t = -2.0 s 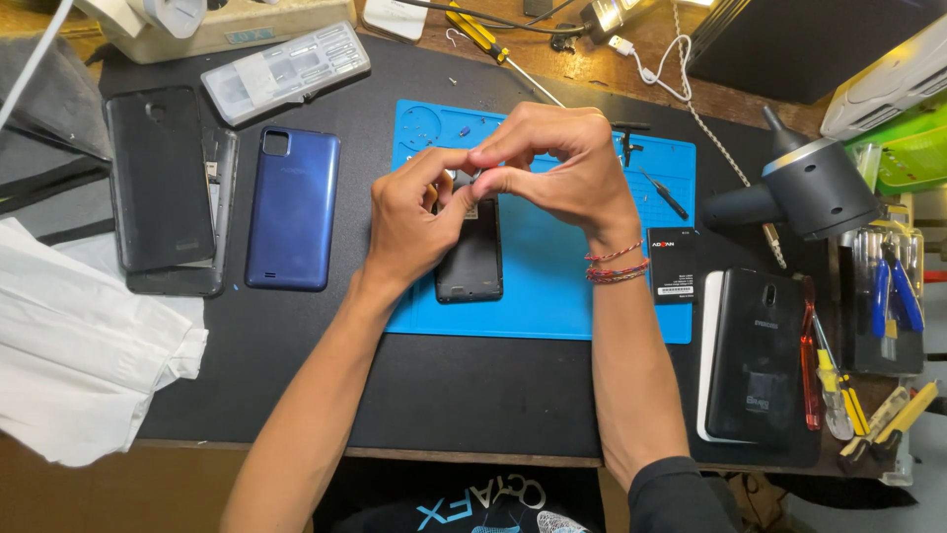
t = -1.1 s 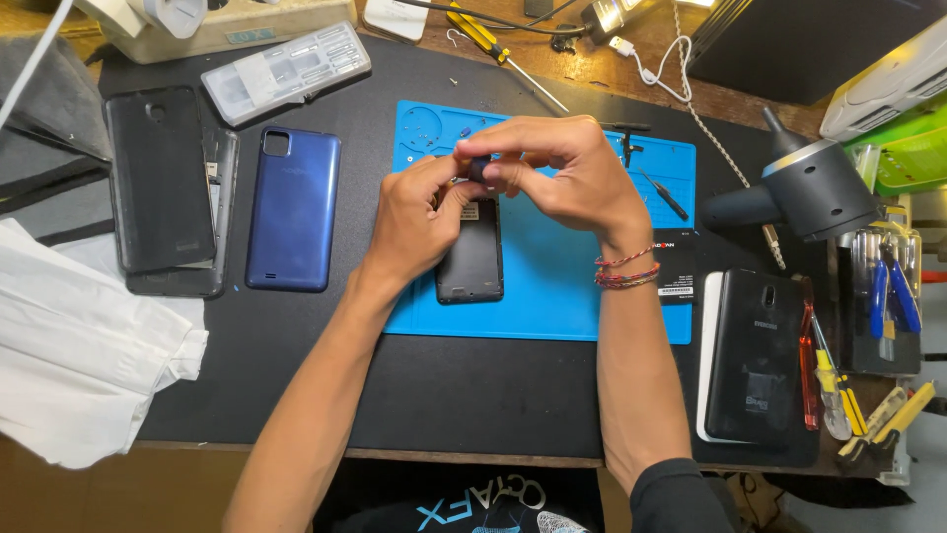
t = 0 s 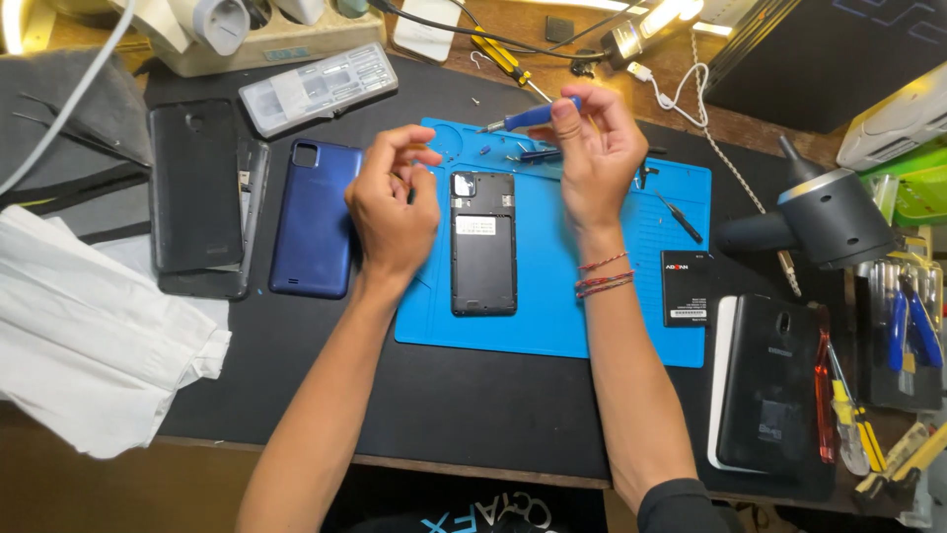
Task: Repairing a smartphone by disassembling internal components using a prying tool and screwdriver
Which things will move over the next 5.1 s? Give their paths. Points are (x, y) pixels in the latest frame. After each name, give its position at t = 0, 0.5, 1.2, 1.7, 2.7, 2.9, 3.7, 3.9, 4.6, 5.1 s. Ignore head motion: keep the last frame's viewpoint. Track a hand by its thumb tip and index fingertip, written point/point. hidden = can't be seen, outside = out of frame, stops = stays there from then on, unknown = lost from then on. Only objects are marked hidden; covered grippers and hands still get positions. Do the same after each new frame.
blue-handled precision screwdriver: (530, 117) (502, 134) (483, 142) (480, 145) (501, 144) (502, 144) (504, 144) (507, 142) (514, 140) (515, 139)
left hand: (409, 170)/(427, 139) (407, 171)/(418, 136) (403, 170)/(396, 131) (405, 170)/(409, 145) (449, 161)/(442, 157) (449, 160)/(446, 157) (455, 166)/(447, 163) (448, 162)/(447, 159) (448, 156)/(450, 152) (450, 157)/(449, 152)
right hand: (558, 105)/(562, 96) (514, 124)/(532, 108) (492, 140)/(511, 119) (488, 141)/(507, 120) (522, 129)/(541, 114) (524, 128)/(543, 112) (525, 128)/(542, 110) (530, 127)/(545, 111) (543, 124)/(552, 109) (545, 125)/(553, 110)

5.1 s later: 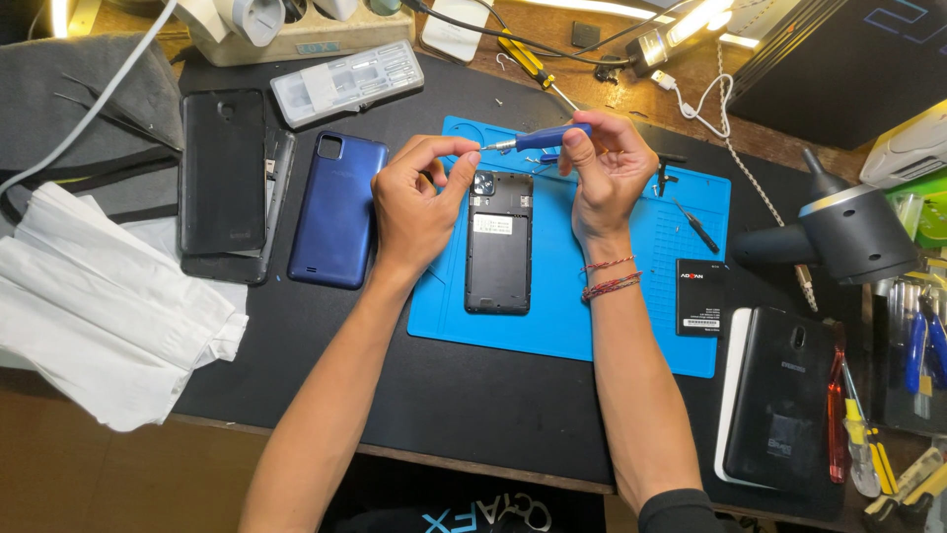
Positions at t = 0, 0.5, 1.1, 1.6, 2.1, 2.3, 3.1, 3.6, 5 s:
blue-handled precision screwdriver: (539, 139) (538, 140) (538, 140) (537, 141) (560, 137) (588, 142) (588, 181) (586, 190) (561, 303)
left hand: (474, 154)/(473, 149) (473, 154)/(475, 149) (472, 154)/(475, 151) (474, 155)/(473, 150) (469, 158)/(468, 147) (456, 157)/(463, 151) (502, 201)/(505, 169) (506, 209)/(506, 166) (481, 225)/(500, 237)
right hand: (569, 127)/(578, 113) (568, 128)/(577, 113) (568, 127)/(578, 112) (566, 126)/(579, 111) (595, 118)/(596, 106) (611, 115)/(617, 97) (578, 180)/(599, 154) (575, 193)/(593, 165) (549, 293)/(560, 274)

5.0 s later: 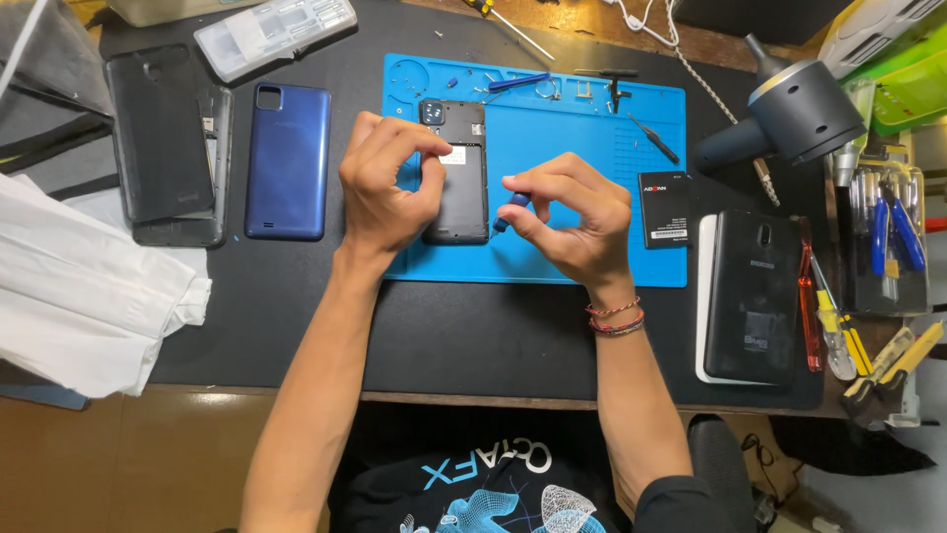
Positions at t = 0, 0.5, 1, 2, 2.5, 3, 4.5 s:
blue-handled precision screwdriver: (512, 209) (502, 213) (502, 216) stops
left hand: (427, 150)/(446, 157) (427, 152)/(444, 159) (509, 242)/(494, 216) (494, 223)/(482, 237) (504, 236)/(504, 222) stops
right hand: (499, 201)/(508, 179) (490, 211)/(493, 192) (478, 227)/(505, 203) (494, 214)/(489, 209) (495, 231)/(504, 212) (487, 226)/(497, 209) (487, 232)/(496, 214)

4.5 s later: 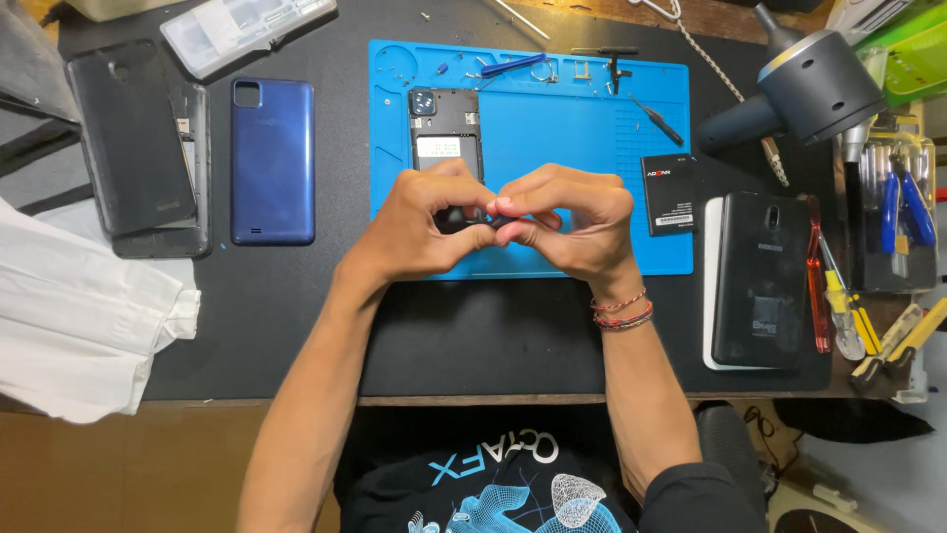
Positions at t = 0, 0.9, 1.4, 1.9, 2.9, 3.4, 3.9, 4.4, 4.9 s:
blue-handled precision screwdriver: (494, 216) (498, 220) (486, 219) (507, 220) (498, 226) (497, 226) (502, 205) (508, 120) (469, 72)
left hand: (503, 236)/(500, 221) (504, 244)/(498, 221) (496, 234)/(501, 226) (513, 241)/(505, 235) (508, 241)/(502, 231) (506, 242)/(500, 223) (497, 234)/(501, 212) (381, 117)/(383, 106) (373, 109)/(381, 96)
right hand: (487, 234)/(496, 215) (477, 239)/(497, 214) (479, 233)/(490, 213) (512, 224)/(499, 209) (486, 250)/(496, 223) (497, 243)/(499, 220) (492, 220)/(497, 190) (541, 120)/(549, 106) (483, 73)/(500, 59)

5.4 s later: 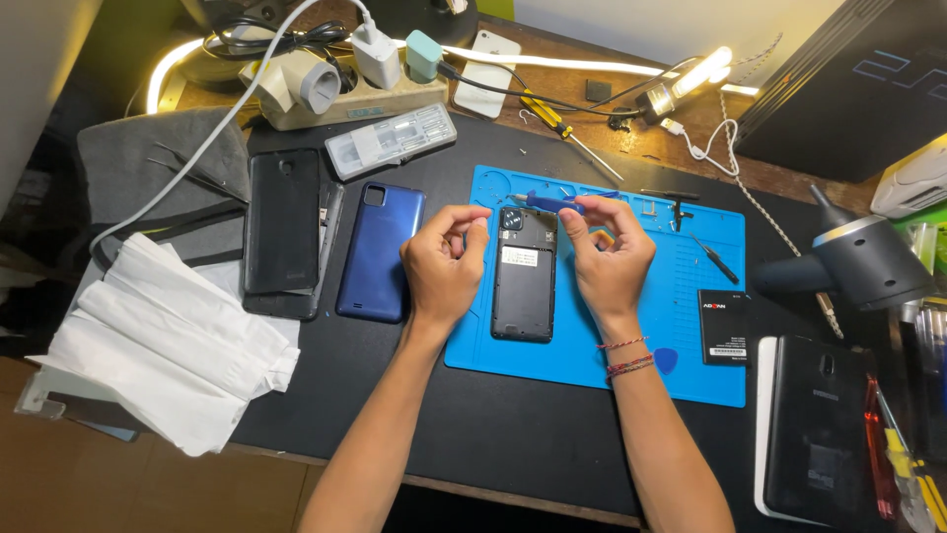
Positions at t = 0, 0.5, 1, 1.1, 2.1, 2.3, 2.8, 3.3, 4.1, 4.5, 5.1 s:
blue-handled precision screwdriver: (555, 204) (559, 218) (561, 221) (563, 219) (565, 221) (563, 220) (568, 221) (580, 295) (519, 327) stops
left hand: (479, 227)/(486, 218) (511, 232)/(505, 214) (516, 231)/(511, 227) (513, 229)/(510, 227) (508, 223)/(509, 216) (510, 225)/(508, 216) (508, 230)/(509, 215) (479, 250)/(497, 240) (474, 248)/(492, 243) (481, 257)/(499, 249) (519, 343)/(517, 324)
right hand: (565, 210)/(580, 200) (593, 207)/(595, 199) (593, 209)/(596, 198) (598, 208)/(599, 199) (602, 214)/(599, 203) (601, 215)/(599, 204) (606, 220)/(605, 207) (597, 273)/(602, 249) (519, 331)/(526, 300) (506, 332)/(516, 306) (520, 330)/(518, 298)

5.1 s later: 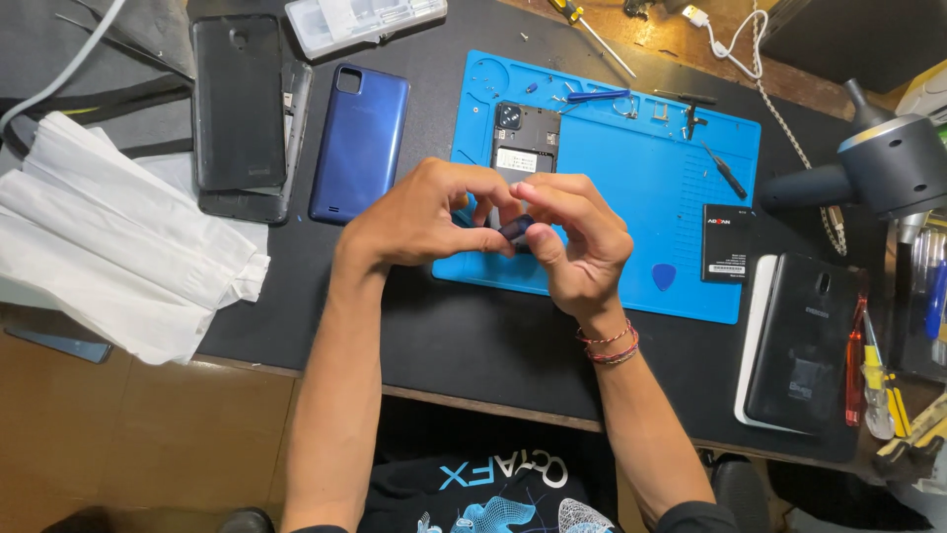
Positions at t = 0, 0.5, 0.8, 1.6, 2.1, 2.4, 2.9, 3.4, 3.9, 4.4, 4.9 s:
blue-handled precision screwdriver: (515, 230) (510, 228) (503, 228) (505, 229) (506, 229) (503, 232) (502, 228) (508, 235) (521, 225) (567, 119) (559, 98)
left hand: (516, 247)/(516, 226) (511, 246)/(511, 229) (510, 234)/(524, 229) (516, 255)/(510, 223) (510, 250)/(512, 224) (510, 252)/(514, 224) (510, 252)/(509, 230) (517, 252)/(501, 240) (509, 252)/(517, 235) (471, 105)/(472, 88) (483, 122)/(496, 116)
right hand: (521, 226)/(520, 191) (496, 238)/(510, 216) (500, 233)/(498, 217) (496, 240)/(513, 222) (496, 236)/(507, 221) (508, 237)/(505, 226) (491, 239)/(506, 226) (510, 232)/(500, 216) (510, 233)/(523, 207) (588, 136)/(602, 128) (575, 113)/(591, 92)

